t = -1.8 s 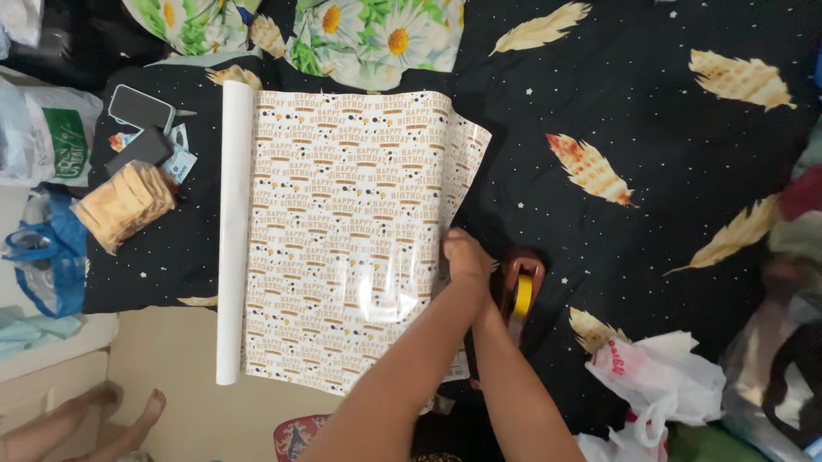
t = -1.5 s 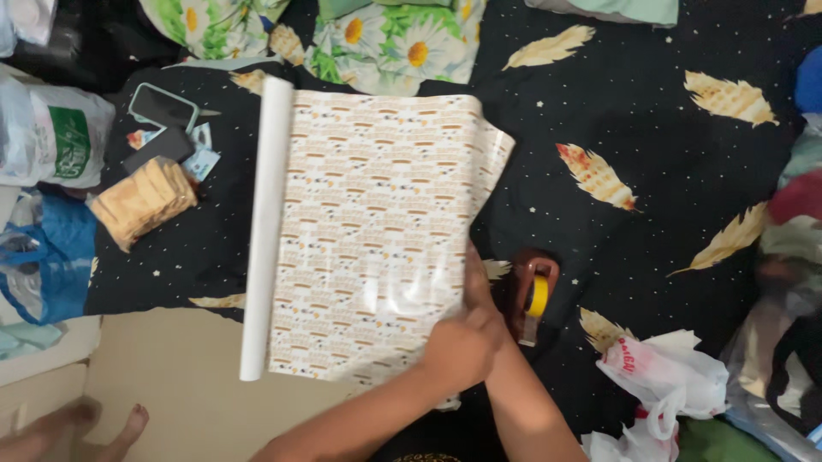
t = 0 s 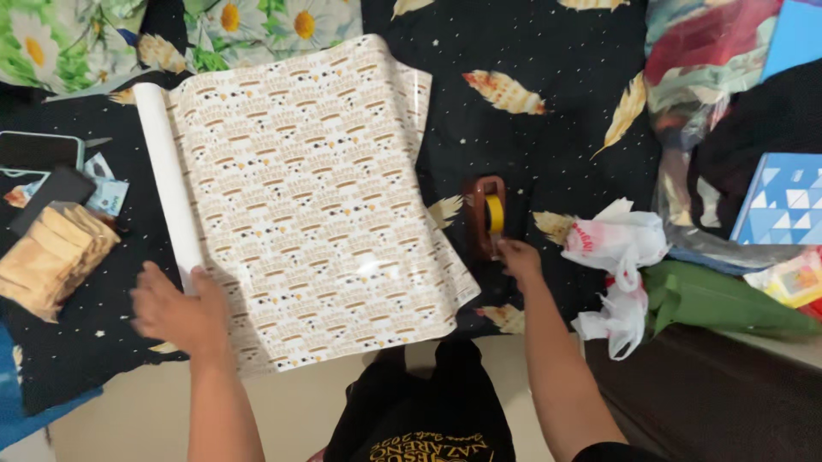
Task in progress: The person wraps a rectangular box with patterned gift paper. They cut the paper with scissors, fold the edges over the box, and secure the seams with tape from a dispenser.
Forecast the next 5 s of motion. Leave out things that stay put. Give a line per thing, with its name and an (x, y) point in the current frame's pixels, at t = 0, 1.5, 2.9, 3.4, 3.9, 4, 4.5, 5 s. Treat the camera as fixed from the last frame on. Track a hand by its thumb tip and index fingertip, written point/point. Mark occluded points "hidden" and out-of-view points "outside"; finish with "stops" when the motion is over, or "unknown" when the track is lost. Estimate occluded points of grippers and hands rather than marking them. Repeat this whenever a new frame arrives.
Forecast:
patterned gift paper over box: (308, 205) (308, 205) (306, 193) (320, 189) (257, 200) (264, 198) (261, 193) (278, 191)
left hand: (201, 272)/(152, 265) (510, 301)/(507, 302) (240, 219)/(240, 218) (257, 215)/(261, 216) (275, 223)/(275, 213) (271, 227)/(274, 211) (263, 215)/(271, 217) (271, 213)/(279, 211)
right hand: (500, 242)/(501, 242) (524, 302)/(516, 299) (272, 240)/(276, 239) (251, 247)/(255, 246) (209, 218)/(219, 216) (224, 215)/(237, 212) (242, 207)/(256, 200) (259, 204)/(272, 197)

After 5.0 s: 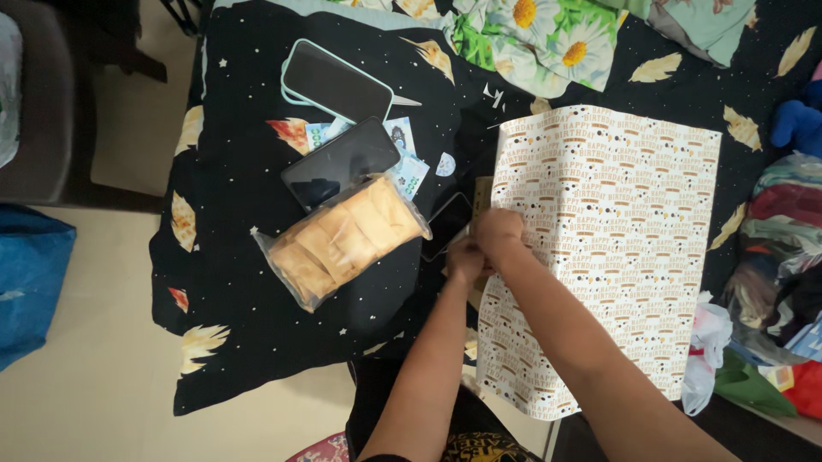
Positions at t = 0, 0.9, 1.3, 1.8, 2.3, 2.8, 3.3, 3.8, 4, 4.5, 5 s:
patterned gift paper over box: (604, 257) (590, 265) (604, 267) (621, 269) (643, 262) (617, 260) (608, 266) (620, 275) (640, 286) (620, 265) (625, 261)
brown tape dispenser with yellow roll: (668, 296) (668, 296) (668, 296) (668, 296) (660, 269) (698, 286) (769, 279) (709, 256) (715, 261) (715, 249) (715, 249)
left hand: (488, 244)/(488, 243) (475, 242)/(470, 244) (525, 250)/(507, 235) (600, 271)/(612, 239) (636, 274)/(635, 234) (636, 280)/(627, 237) (618, 341)/(619, 313) (603, 355)/(609, 325) (583, 338)/(578, 311) (529, 310)/(510, 288) (445, 142)/(457, 120)
right hand: (480, 231)/(489, 227) (478, 239)/(485, 225) (529, 318)/(533, 304) (656, 345)/(664, 345) (623, 273)/(655, 263) (671, 281)/(699, 269) (731, 285)/(768, 238) (687, 266)/(722, 223) (693, 280)/(741, 224) (711, 347)/(723, 334) (545, 401)/(550, 387)

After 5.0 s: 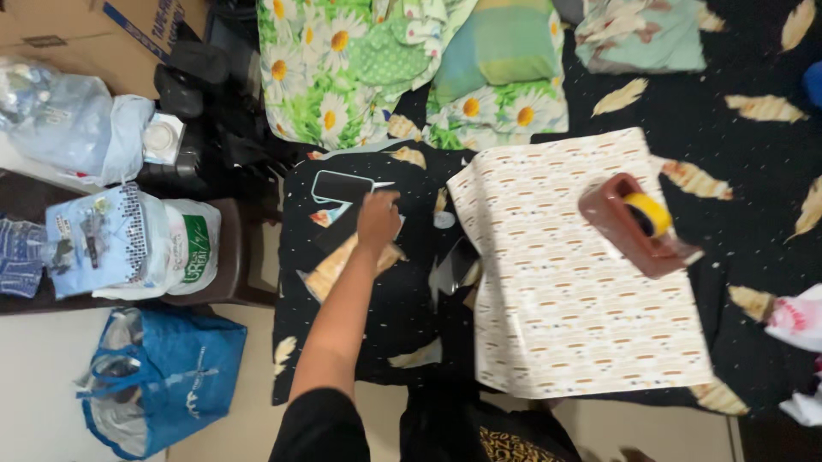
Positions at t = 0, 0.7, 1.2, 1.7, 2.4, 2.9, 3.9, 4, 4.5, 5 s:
patterned gift paper over box: (578, 263) (578, 263) (578, 263) (578, 263) (578, 263) (578, 263) (578, 263) (578, 263) (585, 247) (578, 251)
light blue scissors: (379, 185) (379, 185) (379, 185) (379, 185) (358, 202) (502, 374) (581, 428) (574, 408) (536, 356) (539, 370)
phone in mint case: (342, 187) (350, 187) (343, 231) (326, 232) stops
left hand: (393, 210)/(397, 196) (346, 195)/(355, 173) (349, 249)/(328, 222) (333, 196)/(327, 171) (371, 237)/(370, 217) (495, 401)/(494, 367) (431, 420)/(429, 412) (455, 373)/(455, 363) (494, 305)/(498, 298) (500, 311)/(494, 300)
right hand: (590, 428)/(606, 419) (514, 384)/(522, 381) (426, 252)/(423, 247) (408, 265)/(407, 261) (422, 278)/(422, 269) (504, 398)/(502, 353) (573, 455)/(575, 419) (565, 438)/(572, 403) (524, 386)/(548, 350) (527, 396)/(549, 359)

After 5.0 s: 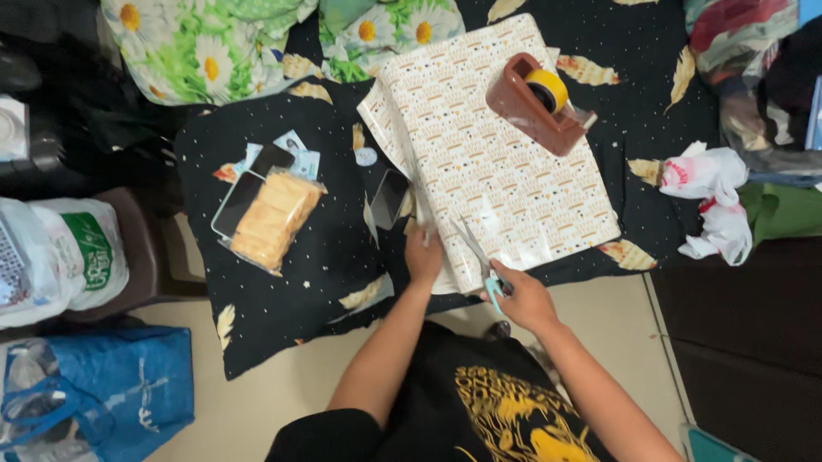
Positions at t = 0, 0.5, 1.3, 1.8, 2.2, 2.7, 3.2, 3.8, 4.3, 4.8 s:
patterned gift paper over box: (495, 154) (496, 153) (498, 152) (495, 142) (496, 142) (492, 133) (499, 139) (496, 130) (491, 124) (496, 137)
light blue scissors: (487, 271) (524, 304) (532, 312) (549, 283) (627, 247) (631, 199) (611, 157) (603, 165) stops
left hand: (439, 233)/(431, 225) (446, 215)/(434, 213) (448, 229)/(440, 230) (463, 265)/(455, 260) (453, 268)/(446, 270) (450, 259)/(442, 266) (456, 259)/(448, 266) (461, 262)/(453, 267) (483, 253)/(475, 258) (455, 265)/(449, 269)
right hand: (482, 297)/(493, 259) (525, 331)/(527, 295) (537, 340)/(537, 305) (548, 298)/(555, 275) (627, 260)/(635, 244) (657, 186)/(657, 179) (643, 176)/(644, 164) (576, 171)/(587, 179) (560, 182)/(569, 185) (482, 220)/(474, 202)

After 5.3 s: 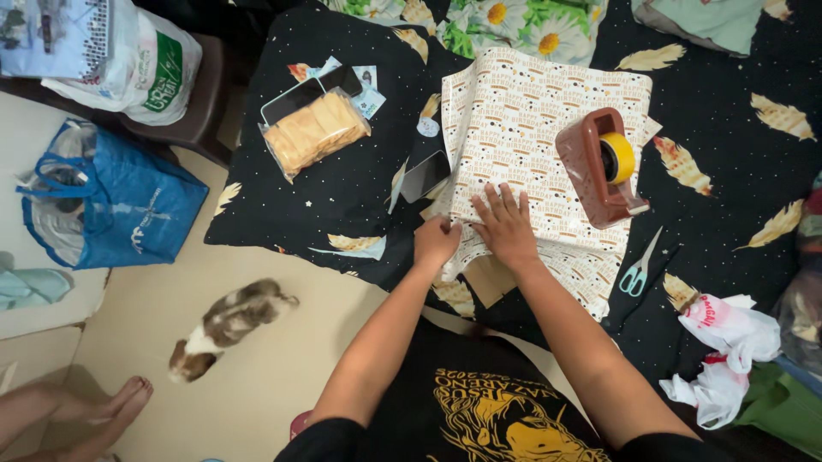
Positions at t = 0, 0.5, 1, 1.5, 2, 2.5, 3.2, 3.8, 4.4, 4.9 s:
left hand: (459, 226)/(450, 230) (463, 219)/(464, 222) (453, 235)/(451, 221) (459, 224)/(455, 227) (456, 227)/(455, 227) (465, 248)/(437, 215) (432, 231)/(441, 235) (394, 238)/(404, 242) (427, 240)/(432, 235) (452, 234)/(438, 230)
right hand: (475, 228)/(475, 198) (481, 235)/(479, 206) (487, 251)/(490, 240) (512, 239)/(519, 232) (518, 240)/(529, 235) (487, 285)/(481, 271) (461, 259)/(455, 241) (445, 237)/(450, 225) (431, 239)/(443, 226) (434, 241)/(441, 226)

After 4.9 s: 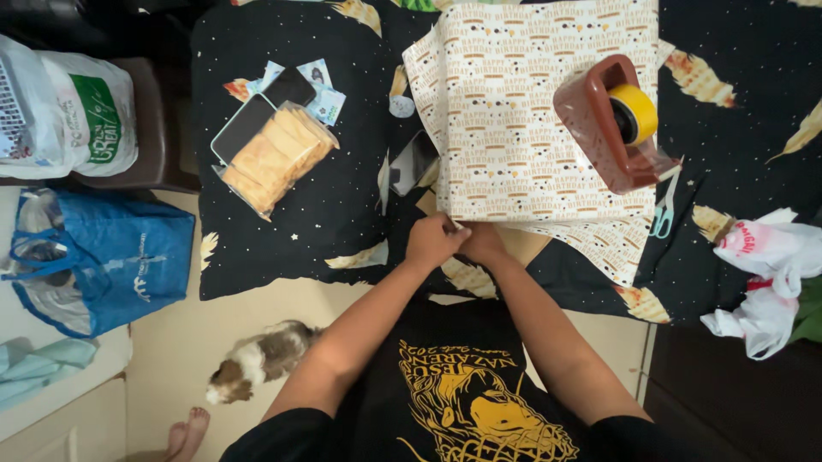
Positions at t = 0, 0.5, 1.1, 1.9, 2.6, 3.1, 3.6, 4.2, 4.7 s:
left hand: (468, 233)/(452, 230) (482, 219)/(464, 224) (501, 234)/(478, 213) (493, 228)/(508, 207) (492, 240)/(478, 212) (478, 242)/(480, 216) (496, 221)/(485, 209) (533, 200)/(506, 192) (528, 195)/(513, 188)
right hand: (448, 239)/(452, 218) (502, 235)/(506, 220) (527, 274)/(529, 258) (506, 228)/(499, 194) (486, 253)/(473, 240) (509, 236)/(501, 216) (520, 233)/(510, 216) (633, 281)/(635, 277) (625, 217)/(656, 196)

